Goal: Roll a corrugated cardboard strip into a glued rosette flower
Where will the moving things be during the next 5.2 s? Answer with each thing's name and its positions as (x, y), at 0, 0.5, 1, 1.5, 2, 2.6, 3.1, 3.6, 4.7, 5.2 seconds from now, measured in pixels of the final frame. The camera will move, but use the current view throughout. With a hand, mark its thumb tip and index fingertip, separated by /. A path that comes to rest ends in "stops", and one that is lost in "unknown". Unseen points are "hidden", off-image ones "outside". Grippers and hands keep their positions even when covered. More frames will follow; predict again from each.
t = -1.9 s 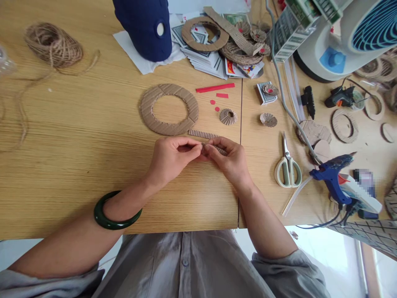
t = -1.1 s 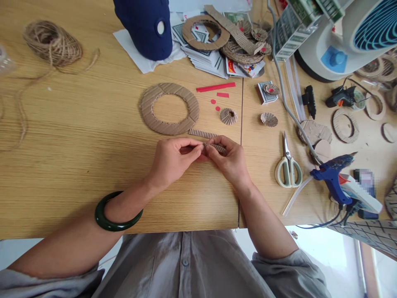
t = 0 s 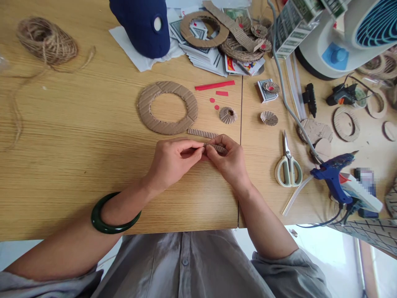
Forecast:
corrugated cardboard strip: (215, 147) (214, 148) (213, 148) (213, 147) (206, 149) (213, 148) (214, 148) (213, 148) (214, 145) (215, 145)

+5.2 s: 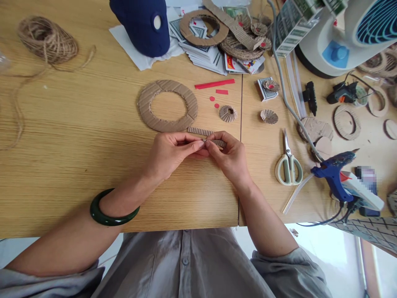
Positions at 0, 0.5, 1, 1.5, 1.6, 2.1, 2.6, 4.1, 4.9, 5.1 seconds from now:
corrugated cardboard strip: (215, 143) (211, 144) (211, 143) (205, 144) (205, 145) (211, 143) (212, 142) (216, 146) stops
left hand: (205, 142)/(206, 141) (205, 144)/(205, 145) (205, 143)/(204, 145) (207, 144)/(202, 147) (207, 145)/(202, 148) (206, 141)/(204, 144) (204, 142)/(202, 145) (206, 144)/(205, 145) (203, 148)/(203, 149) (203, 148)/(201, 148)
right hand: (204, 141)/(206, 143) (206, 142)/(202, 144) (219, 137)/(215, 129) (207, 142)/(203, 145) (206, 142)/(203, 148) (219, 132)/(217, 127) (208, 140)/(204, 140) (203, 142)/(208, 146) (204, 146)/(208, 147) (202, 146)/(205, 148)

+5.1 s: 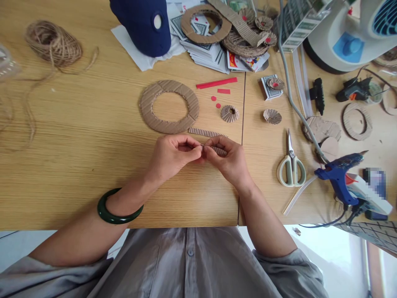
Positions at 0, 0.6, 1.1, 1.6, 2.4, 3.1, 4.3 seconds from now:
left hand: (203, 149)/(201, 149) (204, 147)/(204, 147) (205, 146)/(206, 147) (206, 148)/(208, 147) (208, 143)/(207, 146) (208, 141)/(209, 146) (205, 147)/(205, 146)

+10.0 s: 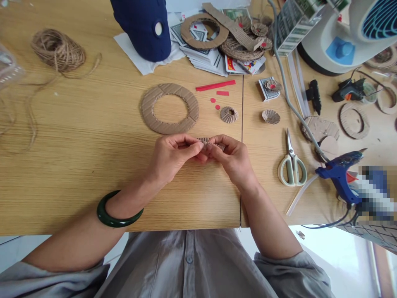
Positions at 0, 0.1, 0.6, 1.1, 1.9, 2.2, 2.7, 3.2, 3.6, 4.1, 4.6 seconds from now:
left hand: (204, 144)/(202, 147) (205, 146)/(203, 147) (205, 146)/(202, 149) (205, 147)/(205, 148) (205, 147)/(205, 147) (205, 149)/(207, 148) (206, 151)/(207, 148) (204, 150)/(205, 150) (209, 147)/(211, 151) (206, 148)/(203, 150) (204, 147)/(204, 150)

